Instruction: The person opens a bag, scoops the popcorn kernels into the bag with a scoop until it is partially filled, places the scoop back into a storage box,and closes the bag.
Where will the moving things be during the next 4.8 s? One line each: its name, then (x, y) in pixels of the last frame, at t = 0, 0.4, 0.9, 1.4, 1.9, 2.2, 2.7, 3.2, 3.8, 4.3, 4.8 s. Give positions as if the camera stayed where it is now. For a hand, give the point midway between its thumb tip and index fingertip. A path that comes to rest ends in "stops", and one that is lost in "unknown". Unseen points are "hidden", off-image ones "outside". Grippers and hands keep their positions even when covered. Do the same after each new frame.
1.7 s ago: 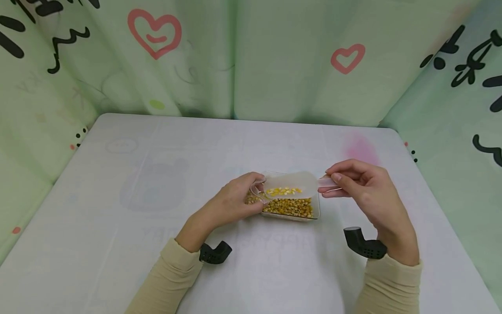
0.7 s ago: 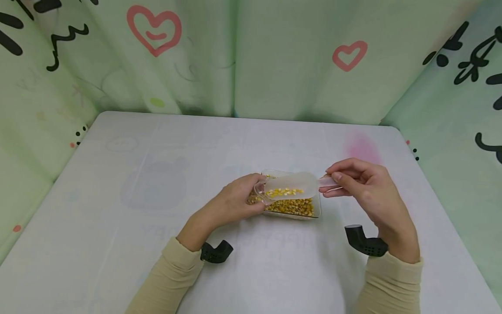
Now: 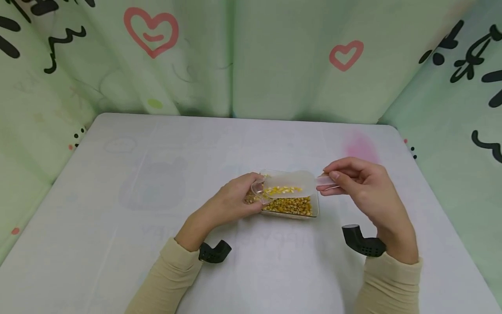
translucent plastic scoop: (296, 183) (297, 183) (311, 177) (308, 186) (303, 188) (304, 189) (309, 189) (318, 183) (322, 183) (316, 185) (310, 185)
left hand: (270, 192) (270, 192) (269, 189) (267, 182) stops
right hand: (333, 173) (334, 174) (347, 171) (336, 174) (329, 176) (331, 177) (337, 178) (347, 174) (349, 175) (341, 177) (335, 176)

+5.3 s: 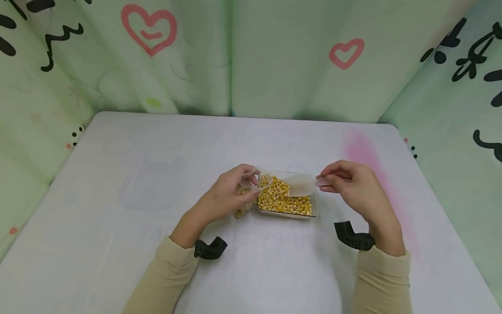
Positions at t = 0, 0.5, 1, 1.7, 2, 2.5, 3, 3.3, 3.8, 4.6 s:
translucent plastic scoop: (303, 184) (300, 187) (296, 191) (295, 192) (294, 193) (296, 191) (297, 190) (297, 189) (303, 184) (297, 175)
right hand: (328, 177) (325, 178) (323, 181) (321, 181) (320, 181) (328, 179) (330, 178) (331, 178) (340, 174) (337, 167)

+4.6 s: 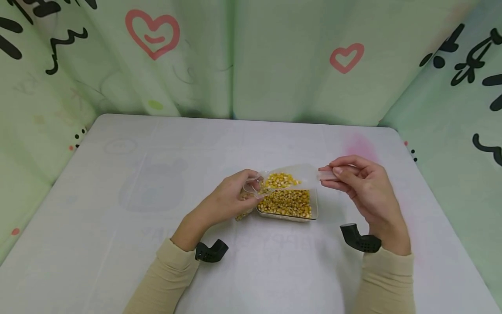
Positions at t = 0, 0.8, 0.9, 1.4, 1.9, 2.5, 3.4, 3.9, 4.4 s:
translucent plastic scoop: (297, 177) (289, 178) (289, 178) (293, 177) (305, 176) (302, 193) (307, 195) stops
left hand: (268, 188) (268, 188) (268, 188) (268, 188) (266, 183) (262, 177) (261, 174) (262, 177) (252, 167)
right hand: (337, 169) (329, 169) (328, 169) (334, 170) (347, 168) (331, 182) (310, 175) (274, 186) (262, 194)

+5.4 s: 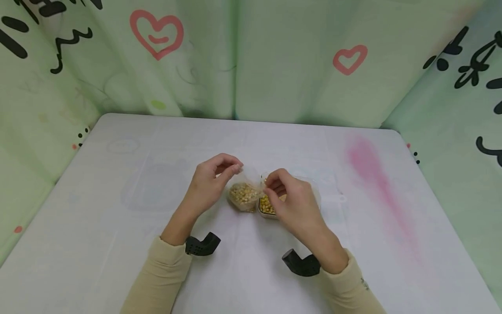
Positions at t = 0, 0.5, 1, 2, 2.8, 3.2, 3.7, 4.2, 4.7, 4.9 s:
small clear zip bag: (244, 192) (244, 194) (244, 195) (244, 197) (244, 199) stops
left hand: (248, 168) (240, 177) (236, 179) (243, 183) (247, 186) (250, 187) (254, 189) (256, 189) (250, 189) (251, 189)
right hand: (272, 188) (277, 181) (275, 181) (271, 186) (268, 188) (267, 189) (265, 190) (262, 190) stops

